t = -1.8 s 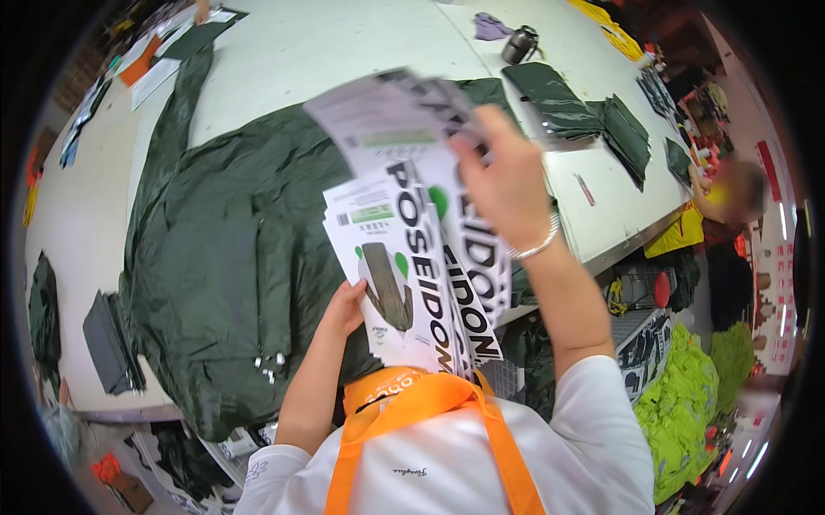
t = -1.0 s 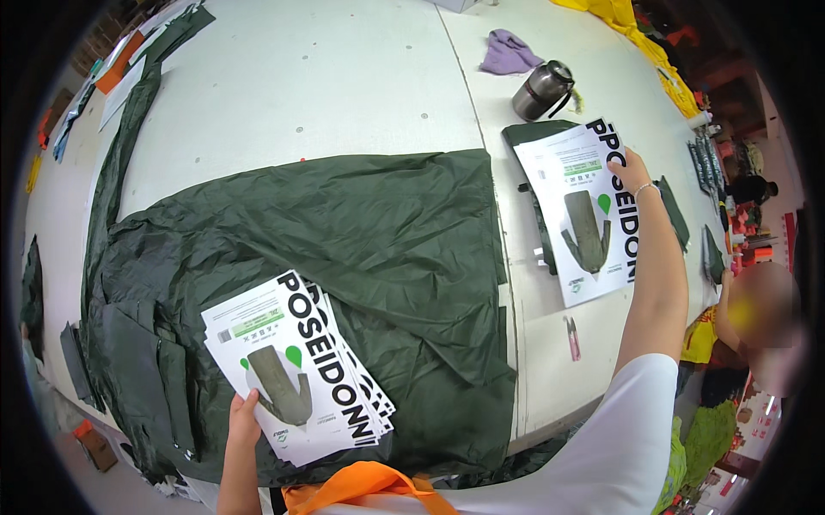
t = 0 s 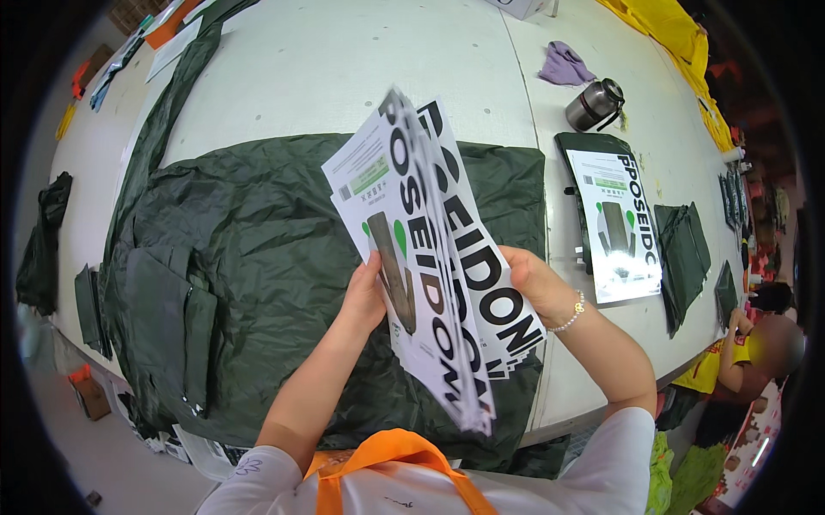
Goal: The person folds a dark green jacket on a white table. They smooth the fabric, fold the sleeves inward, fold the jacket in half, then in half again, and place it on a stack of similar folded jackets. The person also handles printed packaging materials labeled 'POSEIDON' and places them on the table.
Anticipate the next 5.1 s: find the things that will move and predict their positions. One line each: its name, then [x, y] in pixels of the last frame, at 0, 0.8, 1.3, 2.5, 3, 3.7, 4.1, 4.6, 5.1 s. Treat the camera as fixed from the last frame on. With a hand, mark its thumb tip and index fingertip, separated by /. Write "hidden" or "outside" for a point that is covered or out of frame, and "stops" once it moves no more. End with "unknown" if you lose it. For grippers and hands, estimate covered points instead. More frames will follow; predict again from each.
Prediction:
thick stack of POSEIDON inserts: [419, 264] [443, 231] [444, 228] [357, 225] [97, 277] [156, 336] [139, 339] [72, 323] [30, 262]
thin bunch of POSEIDON inserts: hidden [522, 185] [529, 194] [614, 229] [602, 208] [593, 222] stops
stack of dark green pouches: [170, 328] [170, 328] [170, 328] [170, 328] [170, 328] [170, 328] [170, 328] [108, 346] [49, 281]
left hand: [370, 249]/[394, 248] [378, 248]/[401, 239] [377, 247]/[398, 235] [290, 248]/[316, 236] [68, 337]/[72, 317] [181, 351]/[192, 343] [162, 364]/[176, 365] [101, 343]/[103, 330] [36, 290]/[37, 287]
right hand: [506, 268]/[462, 264] [532, 231]/[524, 218] [514, 266]/[517, 240] [656, 229]/[658, 209] [579, 218]/[575, 194] [216, 330]/[231, 322] [206, 343]/[219, 330] [121, 344]/[122, 322] [43, 269]/[51, 261]

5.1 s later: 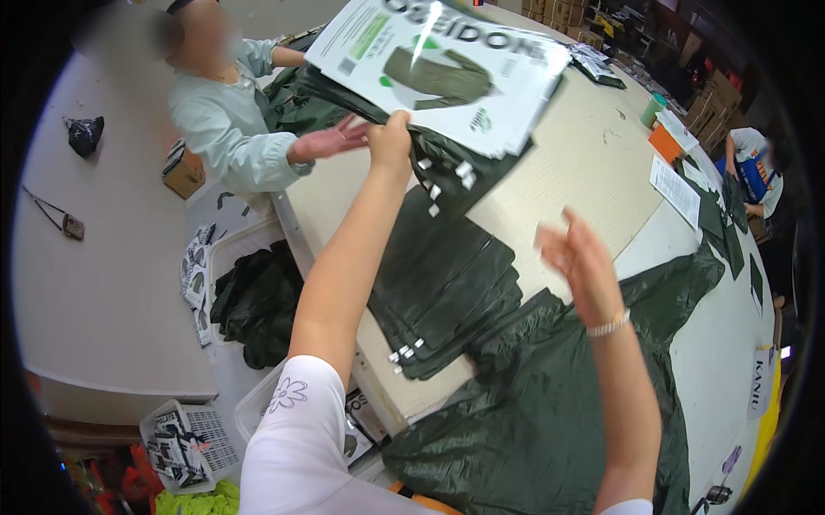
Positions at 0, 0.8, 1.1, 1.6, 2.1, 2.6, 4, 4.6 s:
dark green jacket: [548, 425] [548, 425] [548, 425] [570, 467] [602, 491] outside [568, 492] outside
thick stack of POSEIDON inserts: [438, 71] [478, 181] hidden hidden hidden hidden hidden hidden
stack of dark green pouches: [432, 148] [476, 205] [476, 205] hidden hidden hidden hidden hidden
left hand: [403, 111]/[404, 110] [481, 282]/[472, 235] [489, 455]/[517, 427] outside outside outside [404, 419]/[383, 418] [348, 449]/[350, 446]
right hand: [574, 224]/[558, 216] outside [557, 513]/outside outside [712, 496]/[720, 492] outside outside outside

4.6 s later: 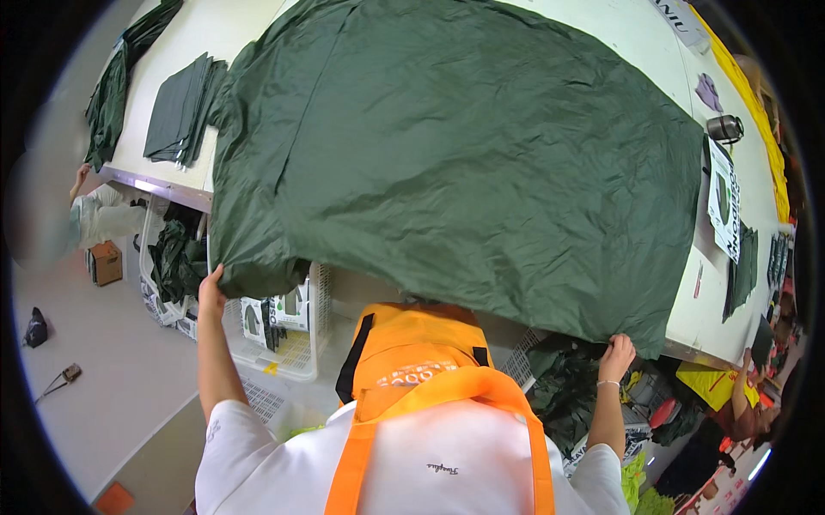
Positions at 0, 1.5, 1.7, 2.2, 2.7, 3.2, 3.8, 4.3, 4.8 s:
dark green jacket: [464, 161] [381, 111] [387, 103] [414, 96] [490, 126] [445, 109] [487, 105] [505, 159] [448, 192]
left hand: [219, 268]/[225, 268] [248, 153]/[235, 165] [249, 161]/[237, 168] [231, 173]/[221, 152] [380, 120]/[383, 87] [330, 110]/[326, 71] [311, 8]/[290, 15] [271, 188]/[261, 159] [275, 210]/[262, 178]
right hand: [612, 349]/[614, 339] [300, 234]/[314, 230] [316, 224]/[321, 220] [590, 139]/[623, 132] [612, 211]/[615, 213] [571, 133]/[572, 130] [626, 91]/[627, 84] [644, 252]/[645, 237] [620, 210]/[616, 197]

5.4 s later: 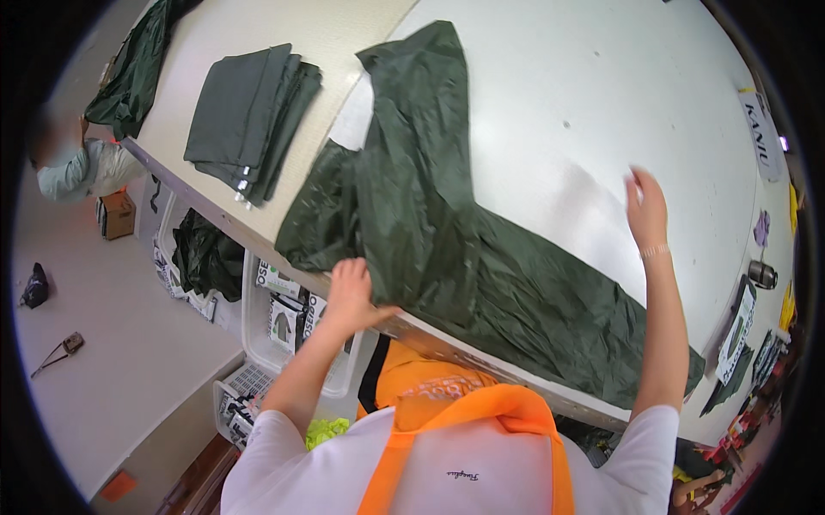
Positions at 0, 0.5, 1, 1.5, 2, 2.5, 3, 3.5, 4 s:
dark green jacket: [483, 270] [462, 246] [493, 311] [547, 310] [566, 318] [577, 302] [566, 314] [449, 252] [472, 241]
left hand: [393, 310]/[374, 268] [388, 306]/[381, 277] [371, 167]/[354, 126] [335, 146]/[347, 136] [469, 229]/[459, 185] [591, 324]/[609, 293] [596, 325]/[600, 287] [559, 286]/[569, 264] [574, 328]/[579, 306]
right hand: [624, 181]/[628, 171] [512, 63]/[529, 63] unknown

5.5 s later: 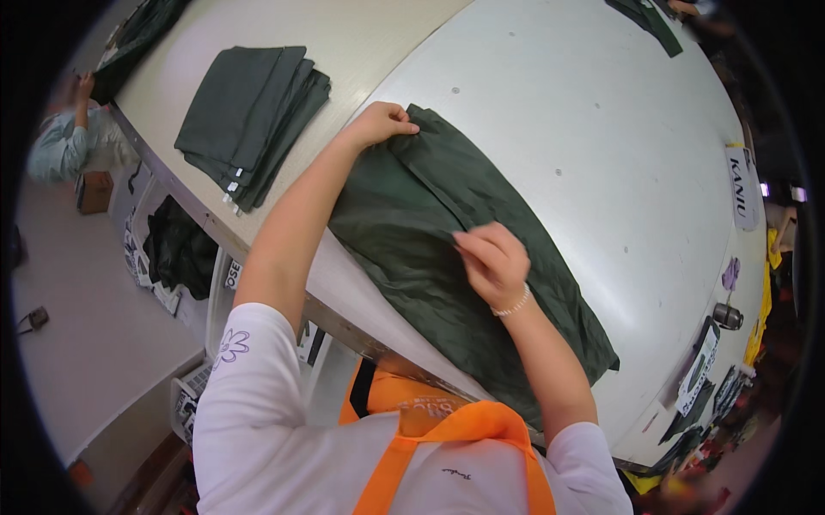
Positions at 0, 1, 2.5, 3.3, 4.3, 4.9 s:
dark green jacket: [458, 257] [467, 257] [514, 312] [499, 290] [498, 319] [503, 320]
left hand: [414, 132]/[403, 131] [390, 271]/[383, 261] [347, 305]/[413, 305] [458, 277]/[447, 241] [469, 281]/[474, 239] [484, 265]/[496, 226]
right hand: [462, 234]/[463, 228] [511, 190]/[515, 192] [554, 207]/[559, 198] [504, 175]/[514, 179] [592, 315]/[599, 308] [534, 349]/[558, 326]

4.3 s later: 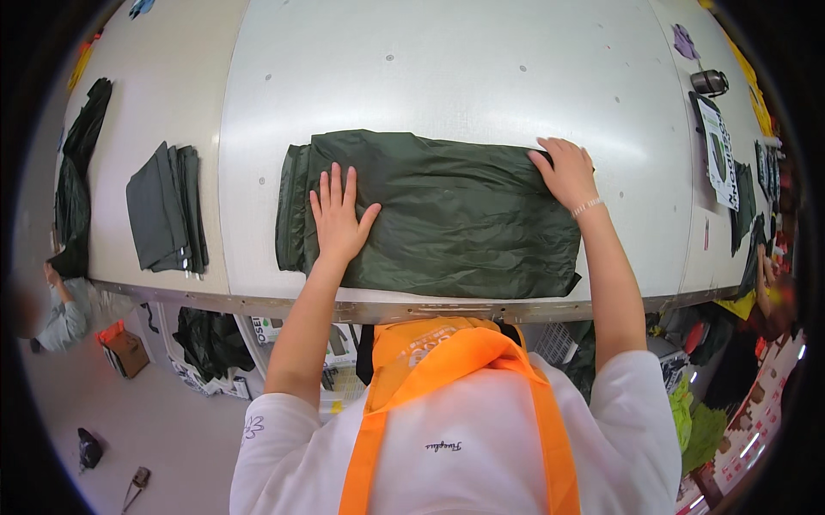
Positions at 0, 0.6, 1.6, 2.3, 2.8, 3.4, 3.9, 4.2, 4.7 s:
dark green jacket: [432, 216] [432, 213] [465, 227] [436, 212] [445, 228] [439, 216] [449, 184] [467, 223] [469, 240]
left hand: [377, 202]/[352, 167] [384, 180]/[363, 143] [471, 206]/[478, 184] [415, 216]/[443, 211] [393, 239]/[356, 208] [348, 163]/[347, 173] [361, 144]/[358, 142] [402, 321]/[407, 316] [453, 246]/[443, 205]
right hand: [526, 149]/[536, 140] [489, 222]/[493, 183] [558, 260]/[564, 216] [510, 198]/[517, 200] [488, 200]/[506, 161] [473, 102]/[473, 116] [533, 112]/[522, 121] [557, 289]/[553, 280] [483, 240]/[490, 201]

